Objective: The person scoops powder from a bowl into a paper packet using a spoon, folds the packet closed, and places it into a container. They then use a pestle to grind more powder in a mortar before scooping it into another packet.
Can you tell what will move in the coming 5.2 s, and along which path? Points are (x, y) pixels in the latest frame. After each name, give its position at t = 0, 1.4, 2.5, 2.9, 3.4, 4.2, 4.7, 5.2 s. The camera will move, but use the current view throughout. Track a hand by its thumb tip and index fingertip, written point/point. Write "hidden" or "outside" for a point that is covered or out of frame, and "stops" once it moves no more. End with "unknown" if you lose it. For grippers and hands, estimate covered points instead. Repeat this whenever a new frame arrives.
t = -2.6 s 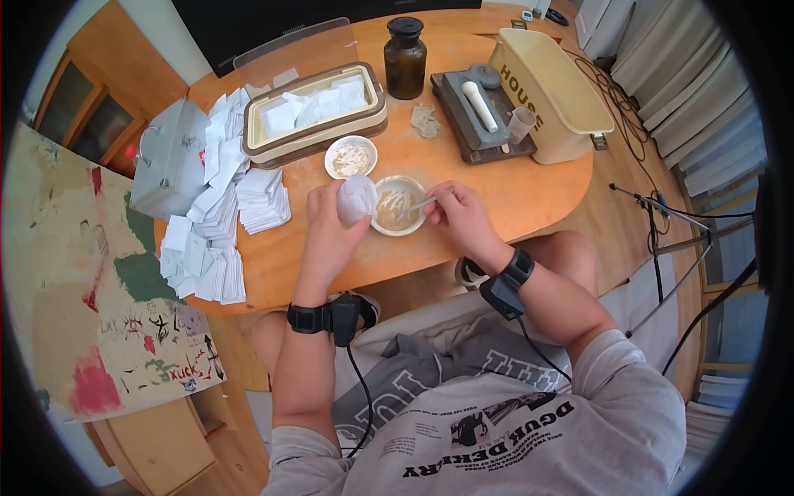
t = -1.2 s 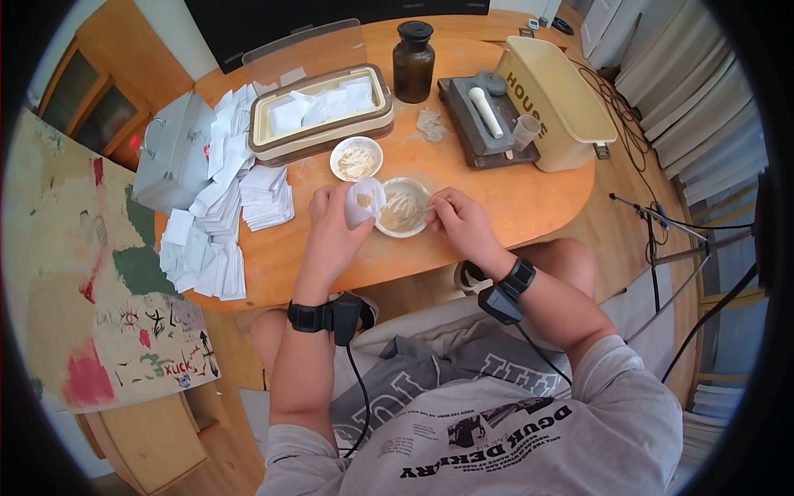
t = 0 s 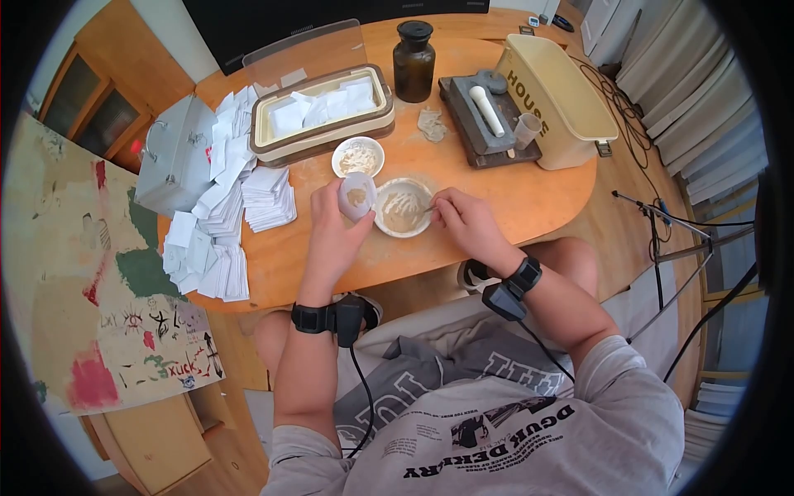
white paper packet: (357, 196) (351, 189) (342, 185) (356, 190) (372, 200) (362, 198) (358, 196) (364, 198)
small metal spoon: (426, 211) (430, 211) (419, 214) (427, 210) (425, 178) (426, 206) (431, 193) (427, 206)
right hand: (442, 202)/(435, 205) (443, 202)/(439, 204) (437, 209)/(431, 205) (443, 203)/(437, 206) (460, 176)/(448, 176) (452, 192)/(440, 196) (452, 195)/(447, 191) (451, 191)/(442, 199)

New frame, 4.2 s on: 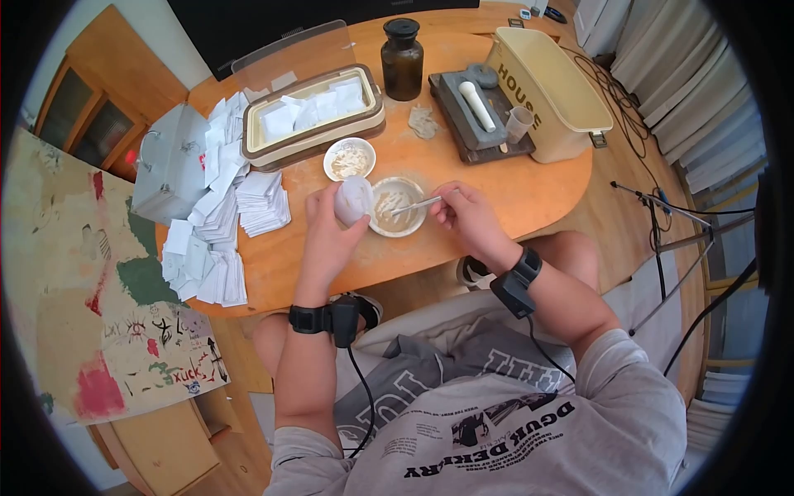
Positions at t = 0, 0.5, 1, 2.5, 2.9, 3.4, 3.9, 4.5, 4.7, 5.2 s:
small metal spoon: (418, 205) (422, 191) (419, 205) (420, 208) (411, 184) (418, 212) (412, 174) (416, 200) (414, 196) (403, 200)
right hand: (444, 189)/(432, 194) (443, 193)/(438, 189) (443, 188)/(434, 197) (440, 191)/(429, 199) (438, 188)/(431, 185) (435, 197)/(426, 203) (439, 182)/(430, 173) (445, 197)/(432, 190) (445, 198)/(429, 190) (424, 210)/(411, 203)

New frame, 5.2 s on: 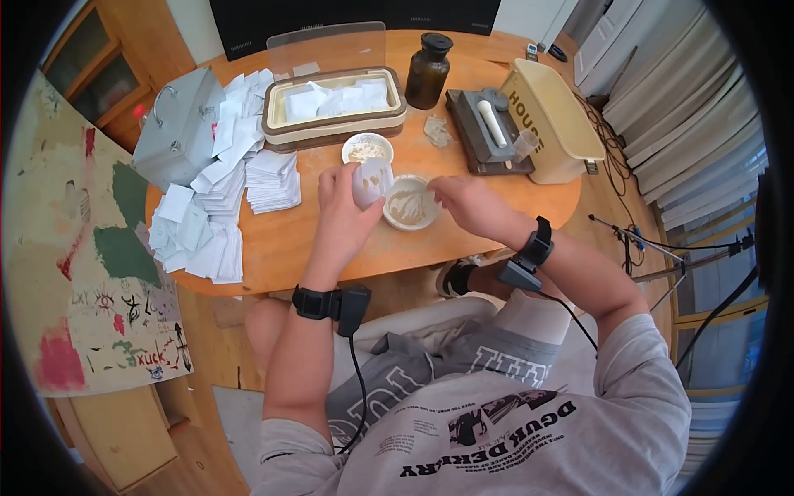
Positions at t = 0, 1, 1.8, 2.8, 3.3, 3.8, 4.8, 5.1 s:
small metal spoon: (423, 195) (420, 196) (431, 210) (426, 202) (441, 177) (435, 205) (425, 205) (425, 209)
right hand: (443, 206)/(430, 198) (436, 196)/(430, 194) (448, 202)/(439, 208) (444, 200)/(438, 200) (466, 173)/(452, 177) (449, 203)/(443, 203) (442, 210)/(436, 207) (450, 198)/(438, 202)

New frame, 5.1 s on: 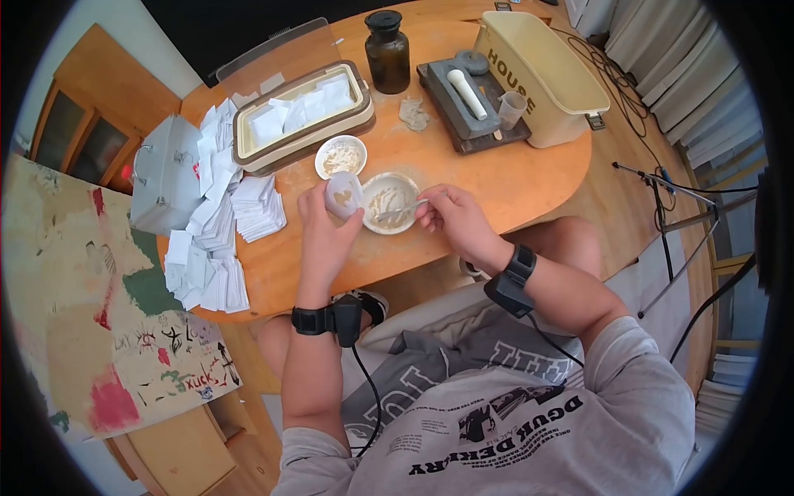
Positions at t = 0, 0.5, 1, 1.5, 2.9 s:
white paper packet: (344, 195) (345, 196) (343, 195) (346, 190) (242, 165)
small metal spoon: (404, 208) (405, 174) (408, 204) (407, 163) (416, 186)
left hand: (359, 211)/(329, 181) (360, 212)/(329, 181) (359, 212)/(329, 182) (368, 207)/(336, 176) (269, 169)/(241, 164)
right hand: (430, 191)/(418, 198) (426, 180)/(417, 178) (433, 188)/(419, 195) (436, 167)/(422, 165) (439, 186)/(429, 185)

